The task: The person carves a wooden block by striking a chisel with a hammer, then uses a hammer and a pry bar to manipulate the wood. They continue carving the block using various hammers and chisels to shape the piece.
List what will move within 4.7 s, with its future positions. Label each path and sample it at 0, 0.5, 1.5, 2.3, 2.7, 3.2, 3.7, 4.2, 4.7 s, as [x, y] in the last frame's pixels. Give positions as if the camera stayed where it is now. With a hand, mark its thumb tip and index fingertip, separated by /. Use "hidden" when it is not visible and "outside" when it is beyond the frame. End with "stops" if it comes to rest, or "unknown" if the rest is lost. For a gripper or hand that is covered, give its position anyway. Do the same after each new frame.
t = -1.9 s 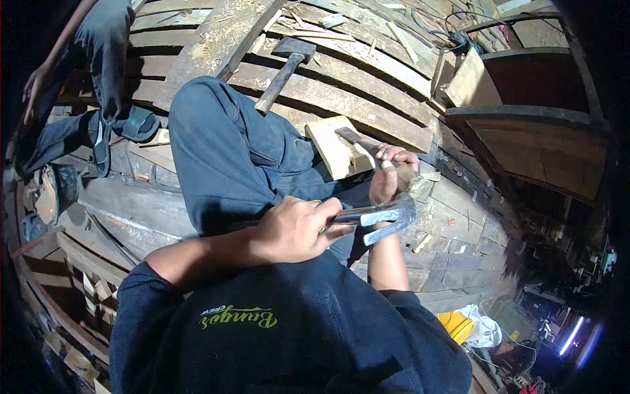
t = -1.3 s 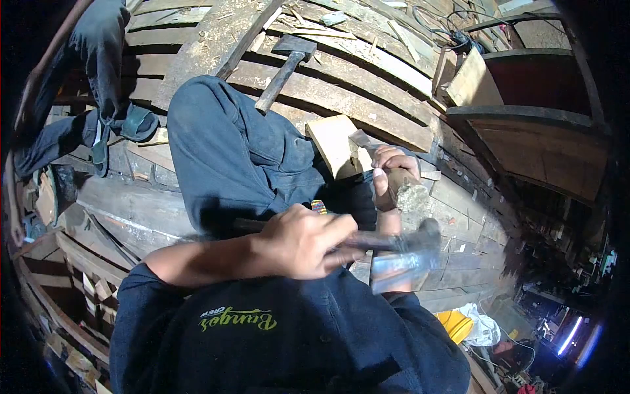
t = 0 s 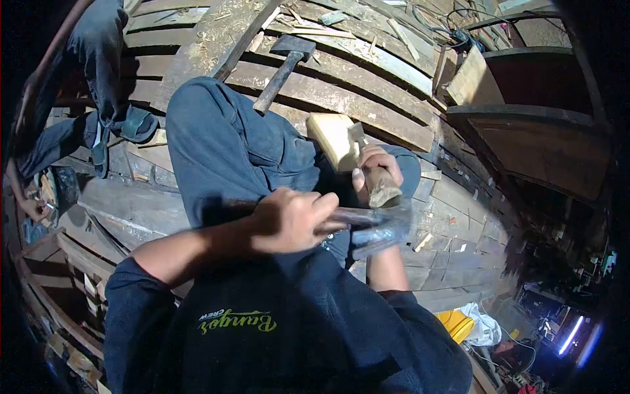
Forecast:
metal claw hammer: [352, 217] [355, 207] [360, 234] [375, 196] [363, 213] [323, 229] [305, 210] [284, 194] [271, 196]
wooden-handled chisel: [374, 172] [375, 163] [397, 151] [385, 155] [381, 155] [352, 166] [388, 142] [345, 161] [338, 161]
left hand: [341, 229]/[326, 210] [340, 224]/[325, 209] [347, 245]/[339, 230] [366, 212]/[350, 197] [347, 234]/[338, 215] [319, 237]/[313, 224] [307, 230]/[311, 212] [297, 218]/[282, 215] [291, 218]/[273, 209]
right hand: [356, 167]/[369, 163] [359, 155]/[371, 150] [391, 148]/[411, 144] [377, 150]/[397, 149] [370, 151]/[388, 145] [329, 157]/[348, 154] [368, 141]/[386, 128] [325, 156]/[336, 152] [316, 158]/[329, 153]

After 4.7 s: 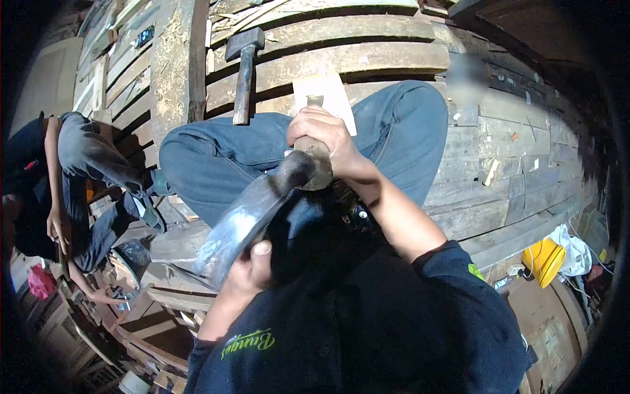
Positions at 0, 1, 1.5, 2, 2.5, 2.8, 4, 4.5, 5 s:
metal claw hammer: [246, 222] [234, 293] [266, 226] [284, 228] [296, 232] [257, 222] [247, 208] [223, 257] [260, 235]
wooden-handled chisel: [313, 145] [311, 144] [312, 141] [310, 142] [304, 157] [307, 147] [330, 152] [301, 152] [310, 152]
left hand: [267, 239]/[261, 229] [273, 234]/[267, 227] [276, 231]/[270, 228] [279, 235]/[272, 228] [301, 241]/[291, 236] [276, 233]/[264, 219] [254, 223]/[248, 208] [242, 272]/[242, 258] [267, 239]/[262, 237]
right hand: [288, 154]/[297, 142] [289, 155]/[297, 141] [291, 152]/[298, 138] [291, 157]/[298, 142] [295, 184]/[292, 171] [287, 163]/[290, 148] [305, 162]/[312, 146] [281, 164]/[287, 147] [290, 167]/[295, 152]

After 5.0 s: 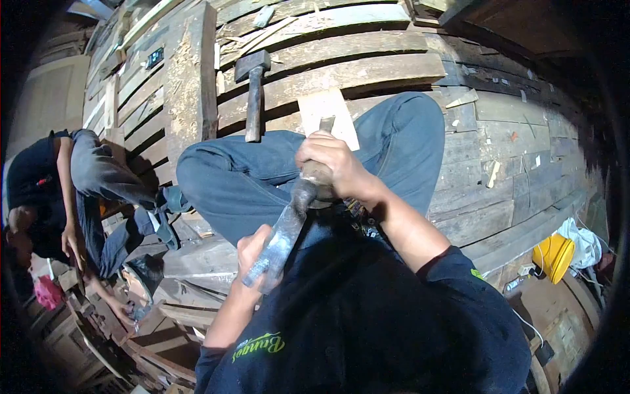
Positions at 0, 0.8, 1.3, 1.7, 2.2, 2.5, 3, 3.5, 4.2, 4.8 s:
metal claw hammer: [276, 241] [277, 241] [280, 264] [282, 266] [290, 270] [296, 278] [290, 238] [286, 239] [276, 228] [303, 189]
wooden-handled chisel: [319, 163] [324, 162] [325, 161] [324, 157] [323, 159] [323, 161] [320, 162] [319, 164] [316, 147] [385, 82]
left hand: [283, 245]/[277, 243] [285, 248]/[274, 244] [286, 257]/[276, 254] [286, 257]/[276, 255] [288, 267]/[278, 263] [294, 271]/[280, 261] [293, 242]/[278, 240] [288, 249]/[278, 245] [279, 243]/[278, 240] [304, 202]/[294, 207]
right hand: [302, 177]/[305, 164] [305, 179]/[309, 162] [309, 177]/[313, 161] [309, 173]/[312, 157] [309, 174]/[312, 161] [309, 174]/[309, 162] [308, 178]/[309, 163] [309, 184]/[309, 172] [300, 157]/[305, 141] [382, 67]/[391, 60]

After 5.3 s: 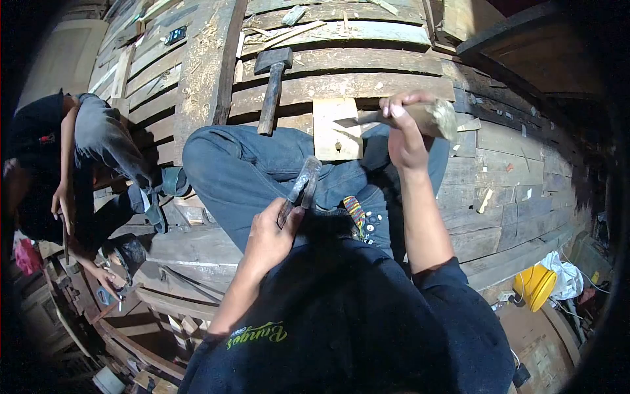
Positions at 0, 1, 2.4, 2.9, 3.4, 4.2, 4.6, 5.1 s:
metal claw hammer: [298, 192] [290, 196] [178, 204] [185, 201] [194, 196] [202, 187] [221, 186] [221, 211]
wooden-handled chisel: [402, 116] [387, 115] [211, 229] [220, 228] [229, 227] [248, 231] [352, 166] [328, 173]
pale wooden block: [338, 129] [338, 129] [329, 131] [350, 96] [337, 128] stops
left hand: [300, 208]/[288, 215] [294, 211]/[282, 218] [243, 240]/[215, 206] [251, 238]/[224, 213] [262, 237]/[232, 214] [282, 230]/[254, 207] [272, 246]/[254, 209] [243, 234]/[240, 234]
right hand: [393, 111]/[409, 98] [375, 112]/[391, 99] [342, 105]/[346, 98] [349, 119]/[363, 102] [336, 146]/[322, 156] [317, 211]/[336, 158] [321, 200]/[322, 160] [305, 179]/[313, 168]

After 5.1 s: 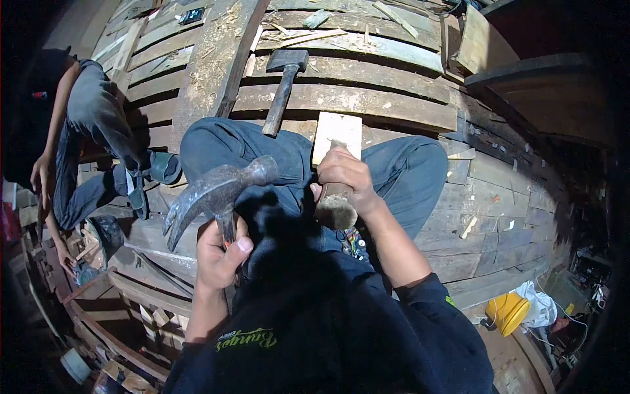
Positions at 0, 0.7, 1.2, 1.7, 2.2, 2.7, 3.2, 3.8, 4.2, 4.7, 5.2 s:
metal claw hammer: [224, 212] [285, 238] [285, 272] [289, 246] [293, 266] [298, 268] [286, 224] [268, 204] [225, 183] [216, 181] [216, 176]
wooden-handled chisel: [337, 187] [341, 173] [342, 180] [343, 177] [342, 180] [346, 181] [398, 118] [396, 157] [373, 167] [379, 152] [399, 104]
left hand: [247, 240]/[240, 238] [294, 252]/[281, 242] [288, 264]/[274, 252] [294, 250]/[272, 243] [299, 270]/[276, 255] [306, 267]/[282, 253] [291, 239]/[290, 232] [276, 208]/[278, 212] [211, 173]/[228, 197] [199, 180]/[216, 201] [198, 180]/[216, 202]
right hand: [313, 190]/[323, 180] [321, 183]/[329, 169] [325, 187]/[332, 173] [326, 191]/[331, 176] [328, 193]/[332, 177] [332, 193]/[337, 180] [380, 119]/[385, 106] [376, 161]/[389, 151] [353, 174]/[366, 166] [366, 161]/[379, 150] [412, 95]/[422, 87]

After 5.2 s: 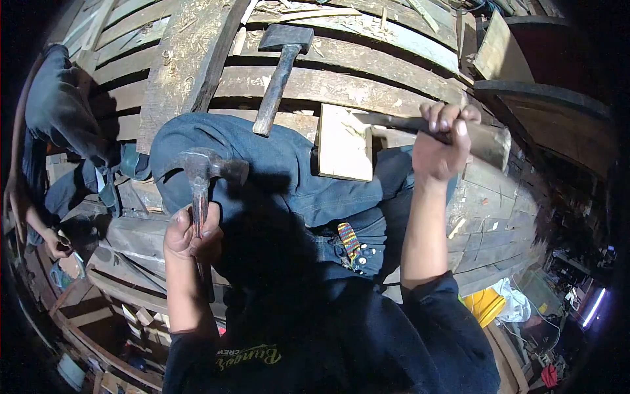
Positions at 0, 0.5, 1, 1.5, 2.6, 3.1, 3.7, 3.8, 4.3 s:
metal claw hammer: [200, 202] [201, 200] [201, 199] [201, 199] [440, 311] [499, 246] [423, 76] [393, 91] [310, 179]
wooden-handled chisel: [438, 129] [419, 105] [418, 105] [416, 102] [395, 77] [389, 73] [396, 82] [397, 81] [419, 94]
right hand: [459, 126]/[467, 114] [427, 96]/[438, 89] [429, 96]/[436, 89] [428, 90]/[431, 83] [380, 59]/[381, 67] [369, 59]/[376, 58] [375, 67]/[383, 66] [378, 65]/[384, 64] [425, 73]/[427, 82]

